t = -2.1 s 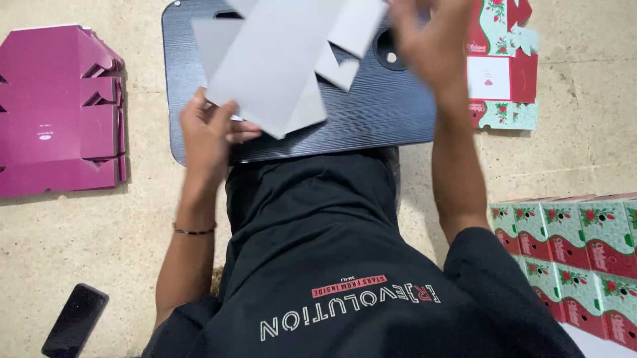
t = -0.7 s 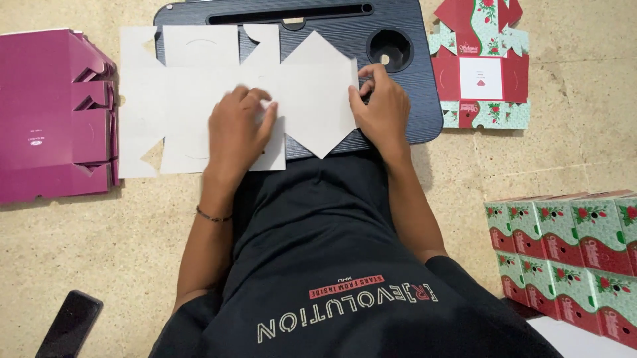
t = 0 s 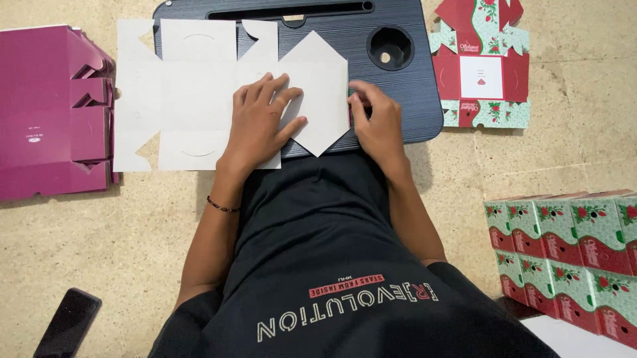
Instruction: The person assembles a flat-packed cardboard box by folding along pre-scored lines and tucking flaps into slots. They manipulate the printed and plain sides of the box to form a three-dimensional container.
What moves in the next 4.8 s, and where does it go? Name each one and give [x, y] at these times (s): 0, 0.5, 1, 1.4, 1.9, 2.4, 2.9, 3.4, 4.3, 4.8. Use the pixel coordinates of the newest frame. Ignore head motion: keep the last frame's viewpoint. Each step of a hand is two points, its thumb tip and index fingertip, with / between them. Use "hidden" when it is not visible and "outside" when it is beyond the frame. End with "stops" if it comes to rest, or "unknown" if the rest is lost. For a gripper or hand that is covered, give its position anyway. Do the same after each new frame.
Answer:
left hand: [304, 117]/[299, 94] [337, 131]/[330, 82] [338, 140]/[332, 91] [334, 135]/[331, 94] [335, 138]/[333, 94] [335, 140]/[327, 95] [333, 142]/[329, 98] stops
right hand: [353, 97]/[348, 84] [339, 106]/[334, 94] [340, 64]/[364, 55] [340, 117]/[366, 100] [341, 63]/[371, 57] [341, 102]/[370, 88] [341, 119]/[368, 100] [339, 62]/[369, 49] [338, 61]/[366, 50] [338, 118]/[350, 82]

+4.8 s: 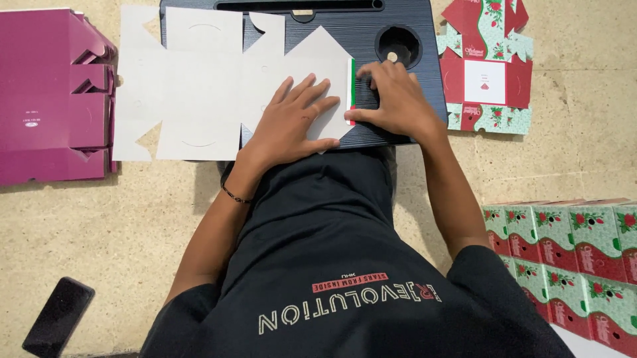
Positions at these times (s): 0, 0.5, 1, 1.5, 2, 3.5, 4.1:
red and green floral cardboard box blank with white back: [236, 86] [235, 84] [241, 83] [299, 82] [292, 88] [285, 85] [284, 84]
left hand: [338, 144]/[338, 99] [326, 151]/[327, 121] [330, 121]/[329, 125] [358, 148]/[363, 121] [312, 91]/[320, 105] [315, 111]/[308, 73] [316, 110]/[306, 73]
right hand: [345, 116]/[358, 79] [340, 108]/[364, 103] [345, 100]/[357, 116] [402, 91]/[408, 109] [319, 115]/[320, 116] [348, 88]/[366, 87] [343, 102]/[363, 100]

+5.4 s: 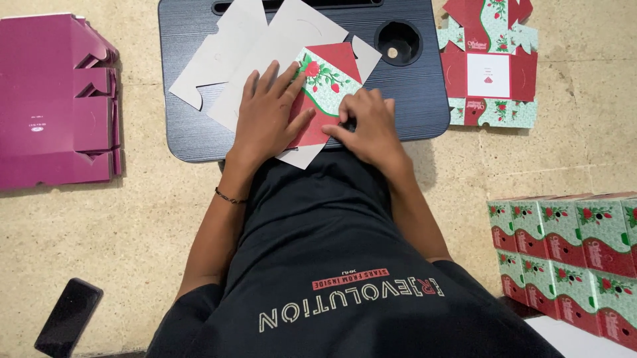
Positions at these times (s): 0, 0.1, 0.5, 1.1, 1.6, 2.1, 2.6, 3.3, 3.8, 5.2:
red and green floral cardboard box blank with white back: [282, 84] [281, 84] [281, 84] [281, 84] [282, 77] [294, 64] [294, 84] [279, 90] [274, 96] [270, 78]
left hand: [314, 109]/[304, 73] [314, 110]/[304, 73] [314, 109]/[305, 71] [322, 126]/[310, 78] [302, 139]/[312, 80] [289, 114]/[314, 90] [255, 115]/[264, 108] [270, 101]/[268, 68] [302, 111]/[305, 80] [295, 112]/[299, 65]
right hand: [323, 129]/[345, 123] [334, 108]/[355, 106] [346, 96]/[365, 100] [339, 97]/[360, 77] [356, 76]/[379, 68] [353, 105]/[354, 122] [381, 90]/[391, 84] [308, 131]/[302, 111] [307, 114]/[309, 118] [327, 78]/[353, 86]

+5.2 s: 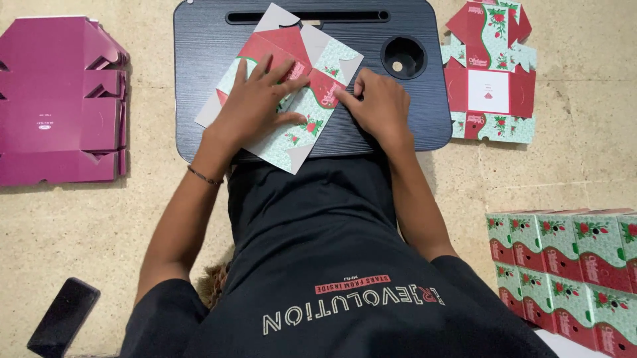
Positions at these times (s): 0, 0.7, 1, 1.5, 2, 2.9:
left hand: [304, 120]/[309, 76] [316, 122]/[306, 82] [307, 115]/[306, 81] [301, 111]/[307, 82] [302, 113]/[306, 82] [281, 108]/[269, 73]
right hand: [336, 89]/[361, 98] [333, 95]/[356, 98] [316, 121]/[340, 118] [312, 133]/[338, 132] [324, 104]/[345, 111] [307, 156]/[318, 121]

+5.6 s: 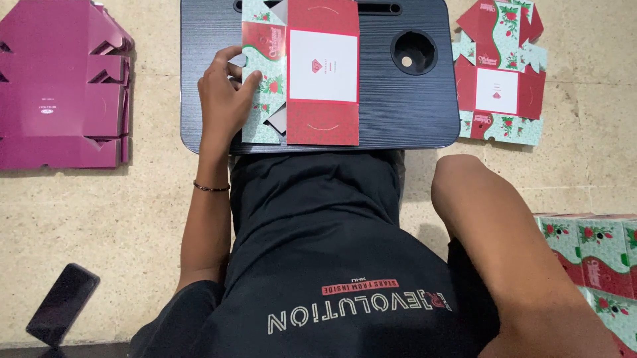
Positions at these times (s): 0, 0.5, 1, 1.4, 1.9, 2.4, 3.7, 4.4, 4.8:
red and green floral cardboard box blank with white back: [302, 72] [302, 75] [306, 74] [307, 79] stops
left hand: [259, 73]/[245, 52] [255, 73]/[249, 62] [258, 76]/[249, 54] [296, 101]/[280, 66] [325, 118]/[322, 78] [325, 117]/[323, 79] [324, 119]/[325, 85] [325, 118]/[323, 83] [325, 117]/[321, 80]

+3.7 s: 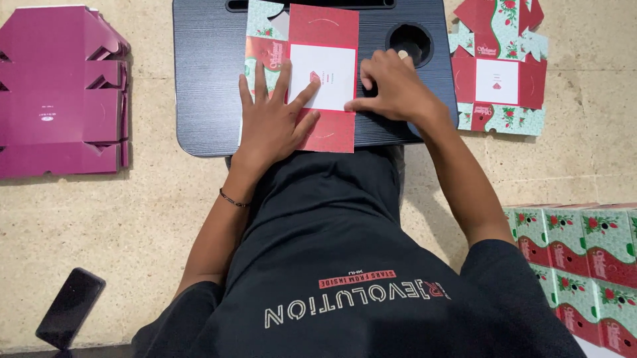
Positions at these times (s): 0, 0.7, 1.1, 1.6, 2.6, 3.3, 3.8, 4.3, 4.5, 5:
red and green floral cardboard box blank with white back: [301, 77] [300, 77] [300, 77] [292, 76] [341, 77] [351, 63] [352, 58] stops
left hand: [318, 115]/[318, 80] [319, 114]/[316, 78] [318, 113]/[314, 75] [249, 92]/[238, 65] [324, 148]/[315, 112] [270, 126]/[275, 128] [302, 140]/[300, 137] [325, 138]/[307, 143] [321, 135]/[320, 127] [322, 132]/[326, 124]
right hand: [346, 108]/[373, 87] [340, 117]/[365, 95] [347, 64]/[369, 67] [329, 153]/[337, 104] [409, 104]/[421, 106] [342, 134]/[347, 117] [355, 105]/[352, 104] [330, 114]/[341, 108] [334, 127]/[342, 116] [355, 98]/[379, 91]

